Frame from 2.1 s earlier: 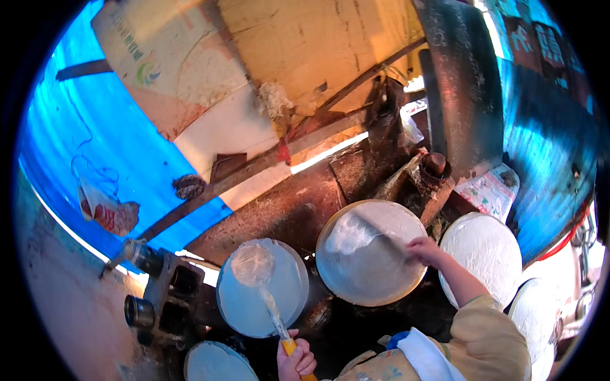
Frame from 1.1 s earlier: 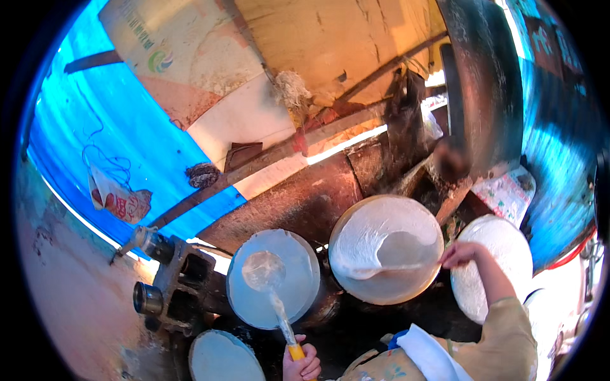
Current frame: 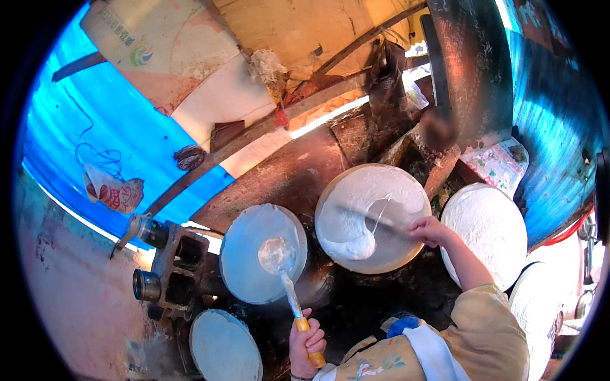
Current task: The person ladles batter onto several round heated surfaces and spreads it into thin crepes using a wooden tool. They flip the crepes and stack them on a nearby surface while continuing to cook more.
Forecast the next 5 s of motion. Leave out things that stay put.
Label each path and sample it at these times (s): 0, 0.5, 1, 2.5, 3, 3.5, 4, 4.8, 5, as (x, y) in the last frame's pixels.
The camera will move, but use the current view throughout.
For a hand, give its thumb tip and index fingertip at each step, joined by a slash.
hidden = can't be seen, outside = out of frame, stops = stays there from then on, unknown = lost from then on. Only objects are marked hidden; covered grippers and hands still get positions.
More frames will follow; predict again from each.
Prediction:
metal ladle with yellow handle: (290, 293) (281, 351) (294, 354) (324, 321) (318, 302) (367, 253) (354, 261) (294, 313) (270, 352)
long wooden spreader stick: (386, 225) (351, 277) (370, 285) (390, 250) (425, 261) (412, 252) (394, 280) (409, 227) (428, 241)
left hand: (312, 331)/(309, 313) (310, 380)/(302, 366) outside/(311, 372) (322, 361)/(332, 351) (324, 350)/(328, 331) (391, 271)/(382, 265) (380, 280)/(377, 279) (306, 333)/(310, 326) (288, 372)/(292, 362)
right hand: (413, 237)/(410, 235) (351, 289)/(352, 294) (377, 290)/(376, 295) (391, 262)/(389, 255) (418, 248)/(416, 252) (409, 278)/(407, 277) (393, 268)/(393, 274) (422, 252)/(423, 242) (422, 252)/(421, 248)

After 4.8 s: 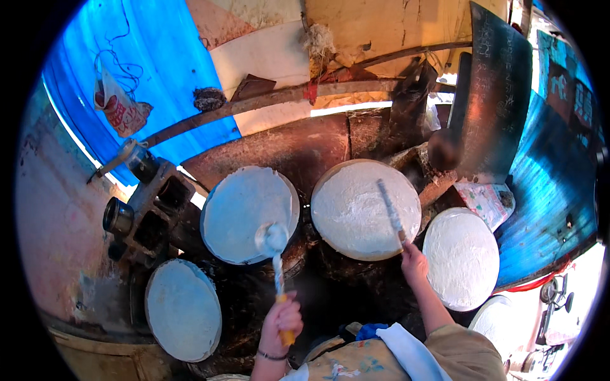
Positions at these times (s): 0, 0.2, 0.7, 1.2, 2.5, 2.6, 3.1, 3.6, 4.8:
metal ladle with yellow handle: (278, 276) (240, 315) (165, 342) outside (188, 358) (214, 347) (436, 332) (477, 343) outside
long wooden spreader stick: (397, 227) (413, 244) (341, 277) (228, 278) (268, 253) (344, 254) hidden (485, 380) (296, 365)
thin round crepe: (183, 311) (183, 311) (183, 311) (183, 311) (262, 315) (330, 315) (506, 369) outside hidden
left hand: (286, 300)/(292, 293) (254, 341)/(261, 330) (202, 363)/(196, 354) outside (214, 380)/(214, 376) (235, 374)/(238, 369) (413, 361)/(423, 359) (458, 363)/(465, 366) outside
right hand: (405, 253)/(407, 244) (405, 252)/(404, 249) (338, 265)/(336, 267) (213, 275)/(217, 276) (276, 308)/(282, 311) (340, 316)/(345, 319) outside outside (335, 380)/(327, 372)

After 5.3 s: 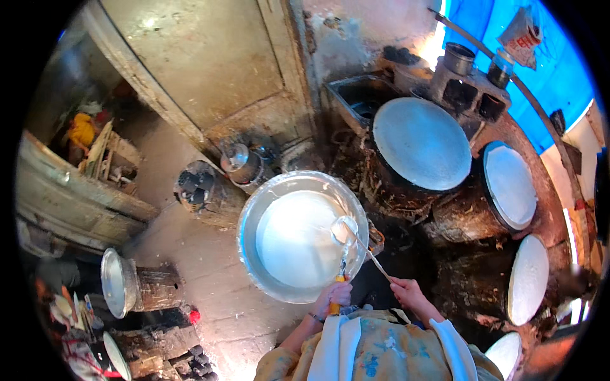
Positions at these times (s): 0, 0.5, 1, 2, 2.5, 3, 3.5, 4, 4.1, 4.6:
metal ladle with yellow handle: (344, 259) (242, 224) (343, 181) (428, 123) (374, 131) (382, 167) (341, 169) (345, 163) (352, 150) (334, 133)
long wooden spreader stick: (374, 259) (319, 215) (375, 184) (449, 169) (448, 165) (445, 146) (432, 154) (444, 142) (442, 141) (431, 157)
left hand: (342, 281)/(346, 277) (268, 281)/(268, 266) (340, 229)/(346, 218) (417, 144)/(419, 132) (381, 164)/(378, 151) (381, 205)/(377, 197) (364, 208)/(352, 192) (373, 199)/(357, 187) (378, 192)/(363, 178) (376, 192)/(364, 168)
right hand: (392, 287)/(389, 280) (366, 262)/(361, 245) (395, 232)/(396, 220) (447, 177)/(445, 175) (446, 165)/(445, 165) (448, 162)/(448, 161) (455, 172)/(453, 171) (459, 157)/(457, 155) (454, 155)/(451, 154) (458, 166)/(452, 165)

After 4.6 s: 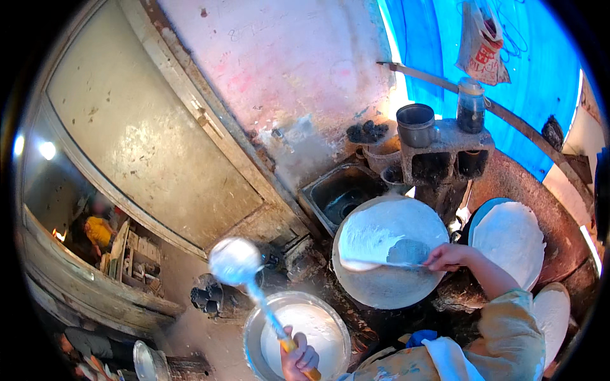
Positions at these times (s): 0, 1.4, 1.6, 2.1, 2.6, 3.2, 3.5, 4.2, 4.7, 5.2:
metal ladle with yellow handle: (263, 305) (241, 347) (202, 376) outside (248, 325) (293, 341) (302, 332) (338, 304) (378, 299) (346, 286)
long wooden spreader stick: (400, 265) (395, 292) (348, 304) (390, 316) (431, 307) (447, 271) (411, 293) (424, 271) (391, 308) (402, 253)
left hand: (304, 349)/(295, 327) (271, 378)/(264, 362) outside outside (281, 354)/(281, 366) (302, 357)/(299, 367) (307, 350)/(303, 365) (329, 345)/(336, 336) (394, 324)/(388, 319) (348, 303)/(353, 299)
right hand: (432, 266)/(428, 263) (409, 305)/(406, 298) (356, 320)/(354, 319) (397, 326)/(396, 332) (430, 326)/(432, 318) (443, 294)/(447, 283) (409, 300)/(413, 291) (427, 290)/(425, 284) (397, 320)/(395, 312) (406, 295)/(407, 282)

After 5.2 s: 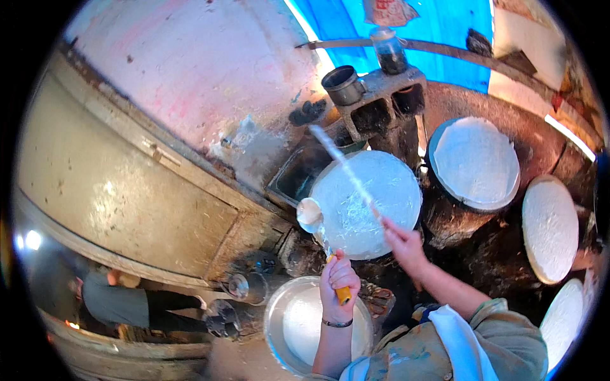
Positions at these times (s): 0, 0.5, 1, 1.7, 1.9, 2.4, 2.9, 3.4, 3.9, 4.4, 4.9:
metal ladle with yellow handle: (324, 244) (310, 300) (278, 320) (365, 256) (386, 239) (406, 228) (507, 267) hidden hidden (426, 380) (322, 331)
long wooden spreader stick: (367, 198) (366, 228) (360, 266) (526, 179) (510, 162) (547, 195) hidden hidden outside outside (438, 337)
thin round crepe: (476, 162) (476, 162) (476, 162) (476, 162) (476, 161) (514, 198) (543, 364) hidden hidden hidden hidden
left hand: (334, 260)/(336, 254) (315, 312)/(319, 306) (280, 331)/(288, 336) (377, 289)/(376, 294) (397, 273)/(397, 283) (406, 263)/(413, 260) (480, 291)/(487, 293) outside unknown
right hand: (388, 235)/(385, 223) (391, 238)/(374, 225) (370, 275)/(367, 269) (511, 190)/(512, 199) (502, 176)/(504, 181) (527, 215)/(523, 220) (532, 371)/(527, 372) unknown

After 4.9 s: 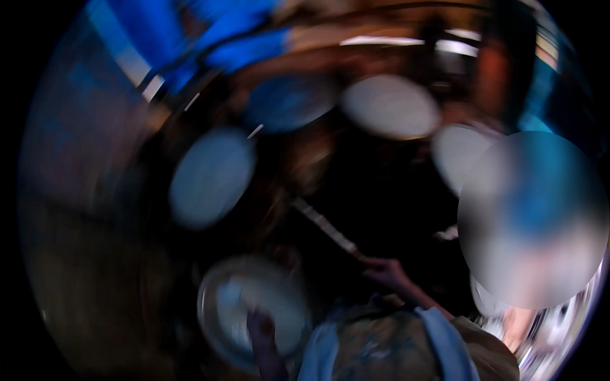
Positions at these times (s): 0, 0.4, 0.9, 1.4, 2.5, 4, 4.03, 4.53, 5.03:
metal ladle with yellow handle: (243, 307) (278, 301) (268, 315) (192, 371) (261, 123) (246, 132) (246, 134) (231, 150) (219, 163)
long wooden spreader stick: (338, 238) (318, 265) (292, 289) (213, 325) (299, 135) (302, 111) (300, 112) (308, 97) (309, 88)
left hand: (251, 306)/(256, 311) (300, 317)/(294, 317) (294, 326)/(291, 322) outside/(234, 378) (274, 153)/(273, 149) (255, 153)/(253, 151) (254, 156)/(254, 154) (253, 160)/(251, 160) (251, 166)/(244, 166)
right hand: (367, 272)/(364, 261) (348, 280)/(342, 269) (325, 288)/(317, 285) (278, 314)/(258, 310) (320, 163)/(316, 152) (300, 111)/(302, 112) (298, 113)/(300, 113) (320, 96)/(317, 99) (321, 88)/(322, 90)

